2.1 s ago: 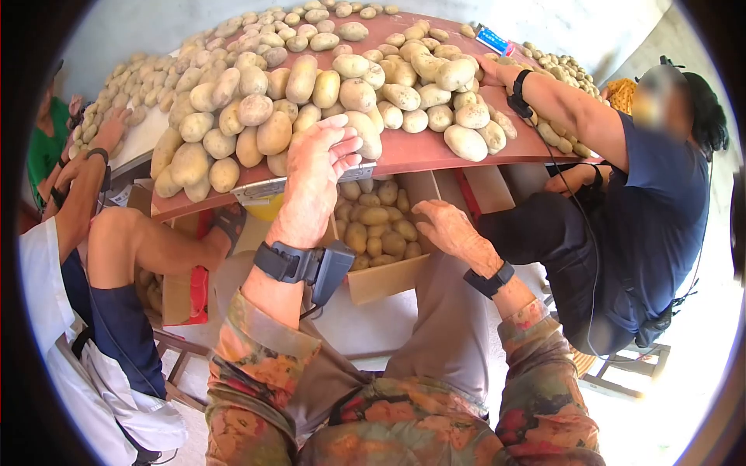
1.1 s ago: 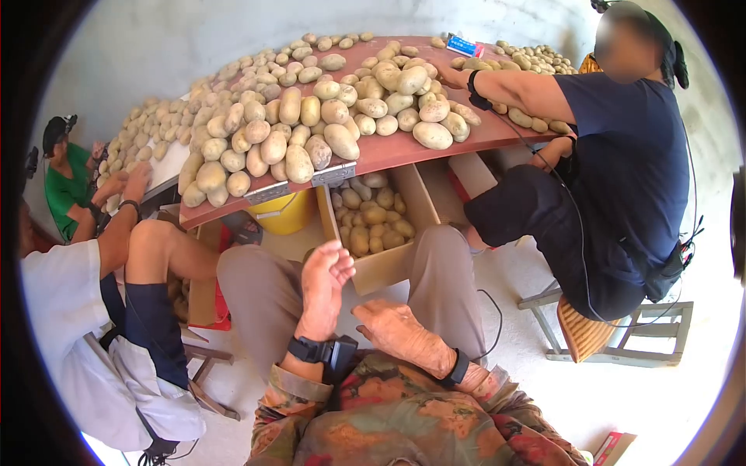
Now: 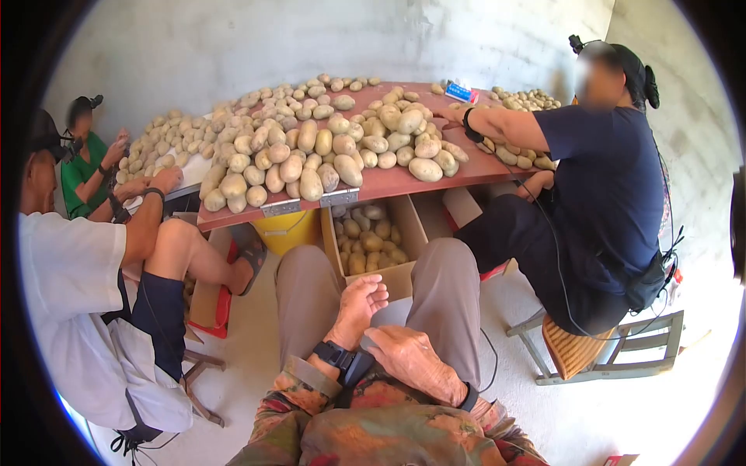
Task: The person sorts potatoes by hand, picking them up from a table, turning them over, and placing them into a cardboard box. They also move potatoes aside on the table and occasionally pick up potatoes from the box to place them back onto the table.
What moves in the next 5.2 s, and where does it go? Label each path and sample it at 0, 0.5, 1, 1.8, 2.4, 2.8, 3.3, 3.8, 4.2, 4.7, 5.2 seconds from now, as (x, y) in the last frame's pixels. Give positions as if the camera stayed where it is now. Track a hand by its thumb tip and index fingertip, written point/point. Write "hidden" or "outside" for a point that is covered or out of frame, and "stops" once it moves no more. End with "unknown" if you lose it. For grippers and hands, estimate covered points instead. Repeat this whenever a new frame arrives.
pale yellow round potato: (338, 125) (338, 125) (338, 125) (338, 125) (338, 117) (339, 112) (368, 234) hidden hidden hidden hidden
left hand: (373, 284)/(379, 278) (372, 278)/(378, 273) (353, 251)/(357, 248) (343, 145)/(345, 143) (336, 135)/(349, 121) (338, 118)/(340, 102) (362, 225)/(364, 229) (375, 221)/(374, 221) (369, 193)/(371, 189) (359, 157)/(359, 132) (351, 131)/(345, 119)
right hand: (375, 349)/(376, 338) (355, 282)/(349, 265) (383, 169)/(381, 164) (394, 160)/(392, 160) (392, 160)/(390, 160) (398, 158)/(395, 157) (403, 147)/(397, 150) (396, 151)/(391, 154) (394, 154)/(389, 156) (392, 160)/(388, 159) (390, 161)/(388, 160)

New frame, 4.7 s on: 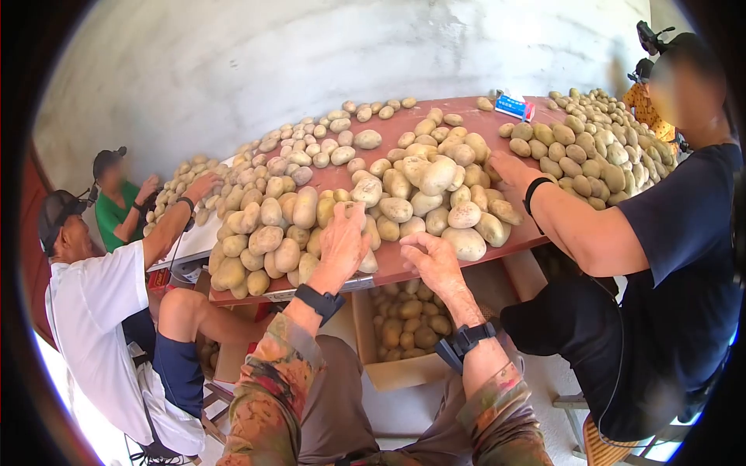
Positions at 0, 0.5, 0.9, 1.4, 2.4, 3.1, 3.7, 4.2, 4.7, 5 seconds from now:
tan oval potato: (351, 213) (347, 204) (379, 313) hidden hidden hidden hidden hidden hidden hidden
long pale potato: (366, 260) (366, 260) (366, 260) (366, 260) (369, 262) (400, 322) hidden hidden hidden hidden
left hand: (365, 240)/(361, 206) (350, 207)/(343, 188) (379, 314)/(378, 296) (375, 306)/(375, 290) (347, 275)/(361, 247) (399, 330)/(390, 325) (358, 328)/(358, 322) (335, 310)/(330, 299) (345, 273)/(331, 249) (348, 269)/(338, 248)
right hand: (405, 249)/(402, 243) (404, 250)/(403, 244) (403, 250)/(401, 245) (405, 247)/(402, 243) (405, 248)/(404, 246) (407, 243)/(404, 239) (409, 248)/(406, 245) (351, 317)/(348, 306) (359, 414)/(359, 412) (360, 408)/(360, 405)

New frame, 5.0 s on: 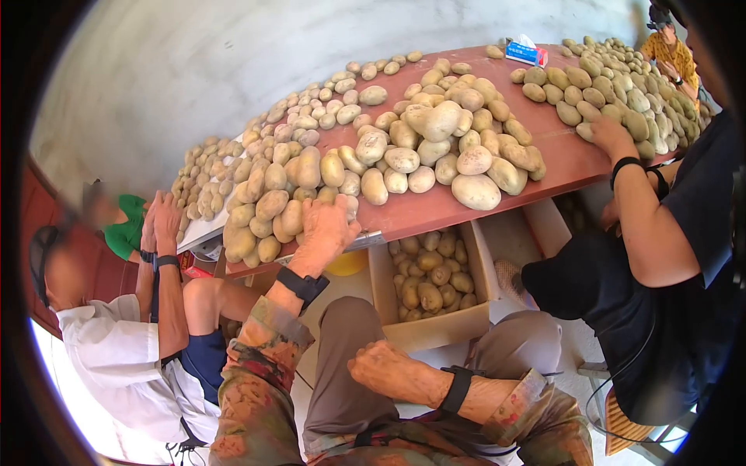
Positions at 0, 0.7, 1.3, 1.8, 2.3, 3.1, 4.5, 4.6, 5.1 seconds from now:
mottled greyish potato: (347, 206) (358, 221) hidden hidden hidden hidden hidden hidden hidden
left hand: (355, 226)/(343, 206) (361, 234)/(351, 212) (376, 215)/(378, 184) (374, 210)/(372, 186) (373, 215)/(378, 188) (403, 307)/(404, 303) (443, 382)/(443, 373) (442, 385)/(443, 375) (419, 350)/(420, 335)
right hand: (370, 373)/(370, 370) (369, 349)/(367, 350) (375, 353)/(371, 354) (377, 355)/(377, 353) (408, 323)/(403, 319) (412, 325)/(409, 318) (416, 314)/(411, 312) (412, 315)/(408, 314) (406, 297)/(405, 291)

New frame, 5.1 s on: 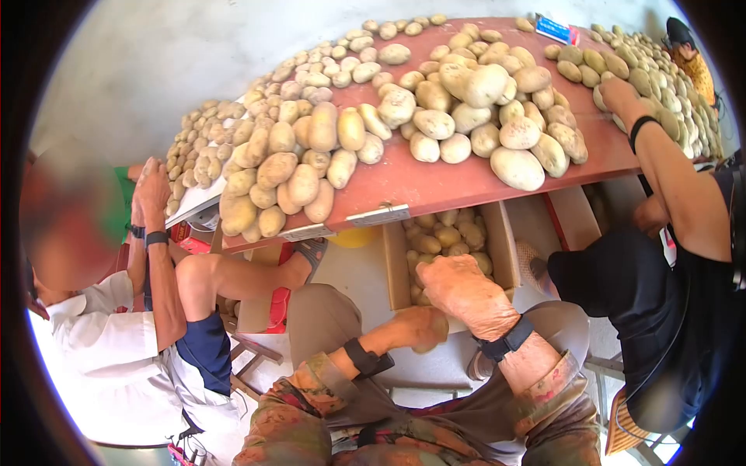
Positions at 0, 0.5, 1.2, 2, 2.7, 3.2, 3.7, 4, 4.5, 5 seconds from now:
small oblong pale potato: hidden hidden hidden hidden (404, 139) (409, 177) (441, 199) hidden hidden hidden
left hand: (440, 342)/(440, 323) (399, 276)/(397, 262) (404, 235)/(411, 209) (447, 143)/(444, 115) (407, 167)/(414, 133) (407, 204)/(415, 168) (428, 225)/(446, 214) (433, 224)/(443, 209) (437, 183)/(427, 145) (426, 170)/(424, 145)
right hand: (434, 284)/(432, 277) (410, 275)/(412, 271) (422, 269)/(421, 242) (421, 263)/(420, 256) (419, 269)/(416, 262) (427, 269)/(427, 262) (423, 270)/(425, 268) (427, 275)/(429, 272) (425, 272)/(423, 262) (422, 285)/(423, 271)

